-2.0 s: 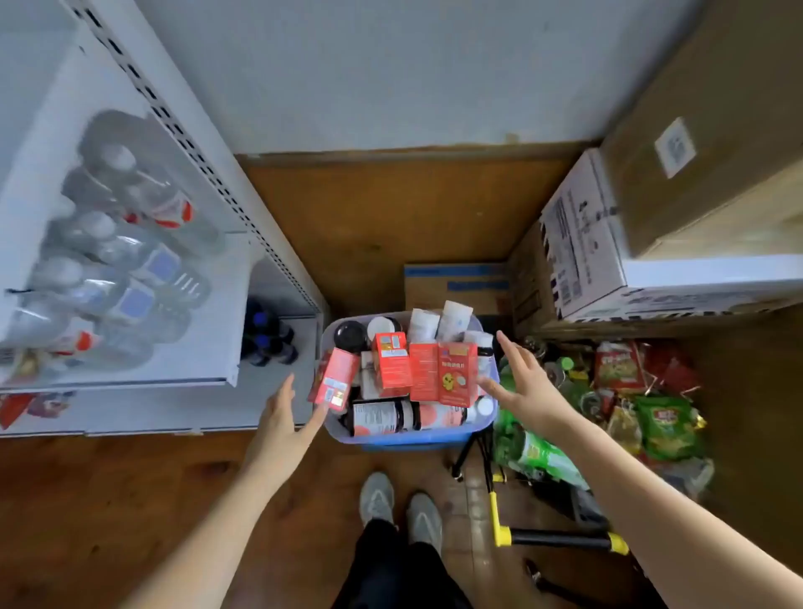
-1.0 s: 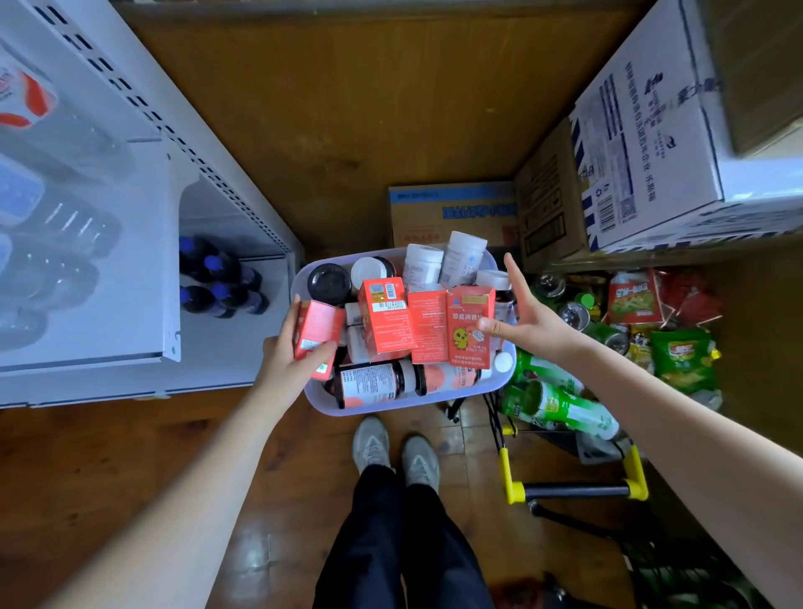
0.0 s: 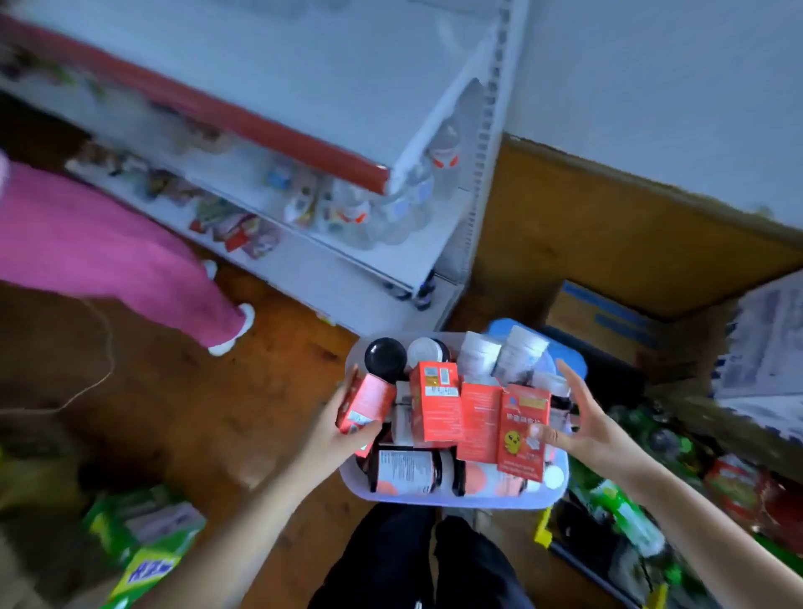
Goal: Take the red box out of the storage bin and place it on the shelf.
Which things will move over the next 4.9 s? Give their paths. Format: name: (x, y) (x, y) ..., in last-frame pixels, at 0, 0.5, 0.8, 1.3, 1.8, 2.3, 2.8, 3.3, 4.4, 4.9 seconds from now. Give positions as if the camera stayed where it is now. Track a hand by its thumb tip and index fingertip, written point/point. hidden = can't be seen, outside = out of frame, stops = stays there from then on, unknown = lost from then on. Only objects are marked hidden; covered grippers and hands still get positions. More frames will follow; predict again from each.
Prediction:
clear plastic storage bin: (454, 424) (242, 509) (76, 556) outside outside outside outside outside outside outside
red medicine box: (365, 407) (132, 556) outside outside outside outside outside outside outside outside
red medicine box: (435, 402) (199, 503) (19, 563) outside outside outside outside outside outside outside
red medicine box: (478, 422) (244, 493) (57, 540) outside outside outside outside outside outside outside
red medicine box: (522, 432) (275, 482) (71, 519) outside outside outside outside outside outside outside
left hand: (388, 423)/(362, 370) (155, 568)/(121, 515) outside outside outside outside unknown
right hand: (527, 430)/(548, 358) (261, 487)/(295, 402) (23, 545)/(97, 453) outside outside outside outside outside outside outside

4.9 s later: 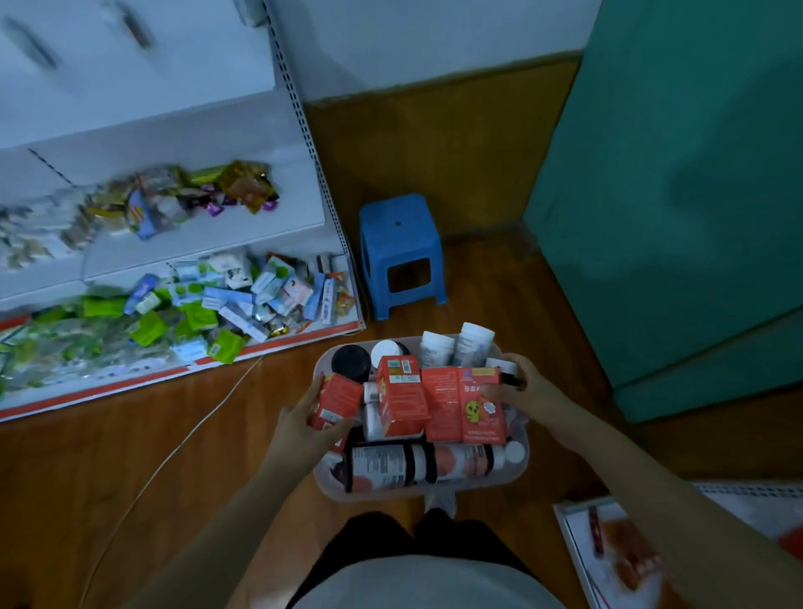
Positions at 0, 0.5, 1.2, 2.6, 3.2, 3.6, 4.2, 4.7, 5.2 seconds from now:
clear plastic storage bin: (419, 419) (423, 262) (395, 172) (398, 183) stops
red medicine box: (324, 414) (361, 253) (350, 173) (364, 185) (361, 185) (358, 183) (314, 187) (200, 250) (21, 291)
red medicine box: (401, 394) (409, 243) (386, 162) (392, 177) (391, 177) (388, 171) (346, 157) (243, 190) (49, 190)
red medicine box: (442, 403) (440, 251) (409, 166) (412, 172) (412, 172) (412, 172) (412, 172) (412, 172) hidden
red medicine box: (482, 406) (470, 248) (430, 160) (428, 167) (428, 167) (428, 167) (428, 167) (428, 167) hidden
right hand: (476, 387)/(495, 355) (466, 225)/(481, 219) (426, 143)/(437, 141) (424, 148)/(435, 144) (396, 178)/(385, 154) (390, 173)/(381, 151) (348, 157)/(338, 130) (241, 181)/(232, 162) (10, 164)/(19, 183)

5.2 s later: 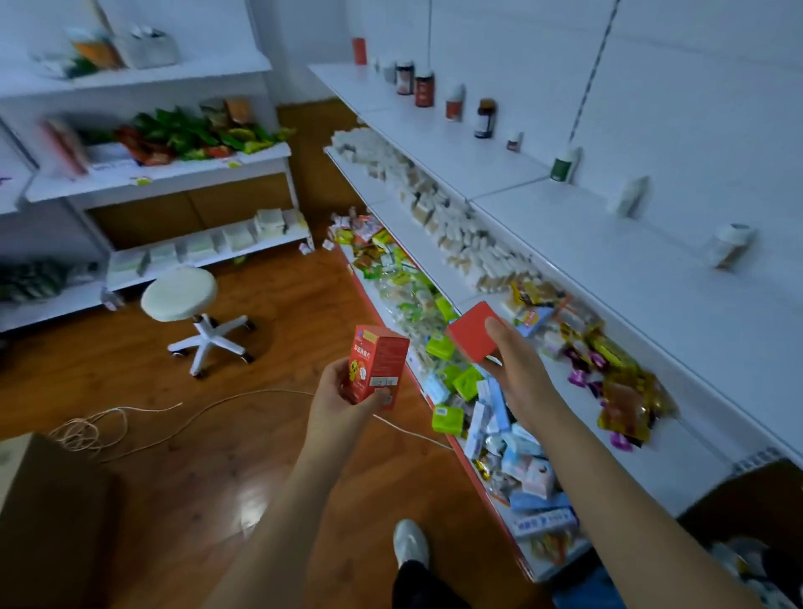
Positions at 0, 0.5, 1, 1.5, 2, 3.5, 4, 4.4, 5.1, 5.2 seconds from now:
red medicine box: (378, 365) (339, 236) (297, 183) (277, 123) (289, 91) (319, 44) (336, 39) (340, 42) (316, 25) (316, 25)
red medicine box: (478, 334) (406, 224) (356, 175) (320, 125) (319, 97) (342, 61) (362, 54) (362, 56) (326, 26) (326, 26)
left hand: (389, 389)/(360, 359) (349, 251)/(324, 235) (308, 195)/(286, 186) (285, 134)/(271, 126) (295, 103)/(284, 95) (325, 54)/(325, 51) (342, 52)/(340, 46) (347, 54)/(345, 56) (317, 51)/(324, 43) (312, 56)/(322, 47)
right hand: (478, 319)/(471, 315) (415, 200)/(405, 209) (359, 150)/(356, 160) (319, 103)/(319, 112) (318, 76)/(317, 86) (330, 63)/(347, 59) (352, 56)/(364, 52) (351, 60)/(363, 60) (325, 19)/(338, 17) (320, 19)/(334, 18)

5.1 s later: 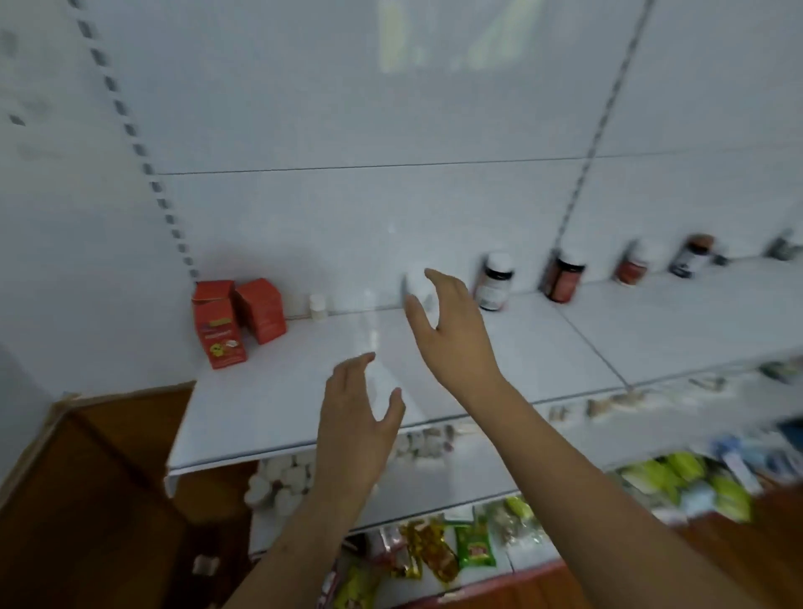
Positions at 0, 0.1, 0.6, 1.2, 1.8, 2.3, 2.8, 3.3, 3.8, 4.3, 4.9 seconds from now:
left hand: (396, 389)/(373, 352) (466, 410)/(448, 366) outside outside outside outside outside outside outside outside outside
right hand: (409, 295)/(428, 267) (485, 303)/(503, 274) outside outside outside outside outside outside outside outside outside

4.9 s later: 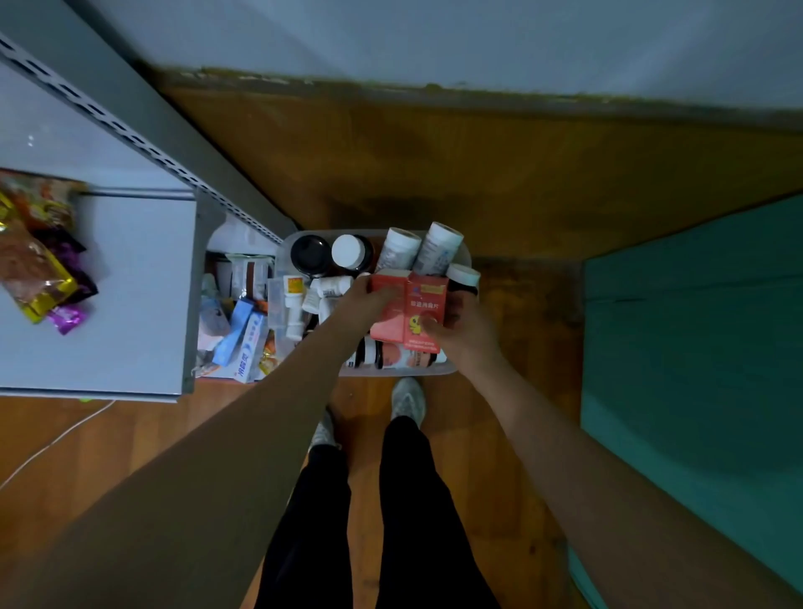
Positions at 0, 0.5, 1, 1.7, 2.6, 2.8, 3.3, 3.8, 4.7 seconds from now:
red medicine box: (389, 308) (366, 310) (207, 365) outside hidden hidden hidden hidden hidden
red medicine box: (425, 313) (410, 314) (334, 235) hidden hidden hidden hidden hidden hidden
left hand: (400, 292)/(392, 288) (382, 282)/(366, 280) (210, 312)/(179, 288) outside unknown
right hand: (417, 319)/(434, 304) (394, 316)/(425, 288) (307, 228)/(348, 182) unknown

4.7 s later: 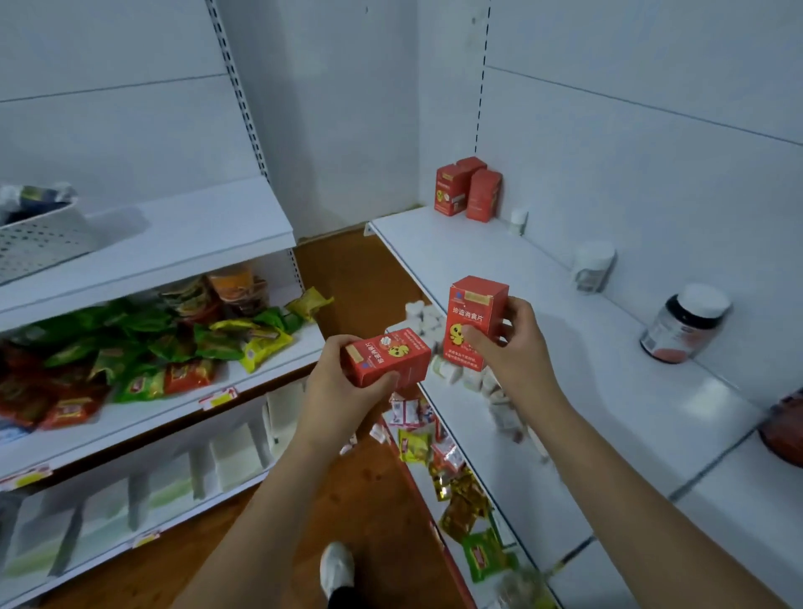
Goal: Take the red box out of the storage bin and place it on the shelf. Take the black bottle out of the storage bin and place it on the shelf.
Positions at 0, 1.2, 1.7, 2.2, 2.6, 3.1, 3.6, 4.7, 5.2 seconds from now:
red medicine box: (388, 359) (423, 186) (424, 187) (417, 181) (417, 181) hidden hidden hidden hidden
red medicine box: (474, 323) (456, 201) (456, 195) (442, 188) (442, 188) hidden hidden hidden hidden
left hand: (398, 369)/(364, 337) (428, 205)/(422, 173) (424, 204)/(425, 178) (406, 188)/(404, 162) (401, 248)/(417, 231) (364, 598)/outside unknown
right hand: (461, 325)/(491, 300) (443, 212)/(470, 197) (441, 205)/(469, 195) (444, 198)/(488, 193) (437, 204)/(475, 203) outside unknown

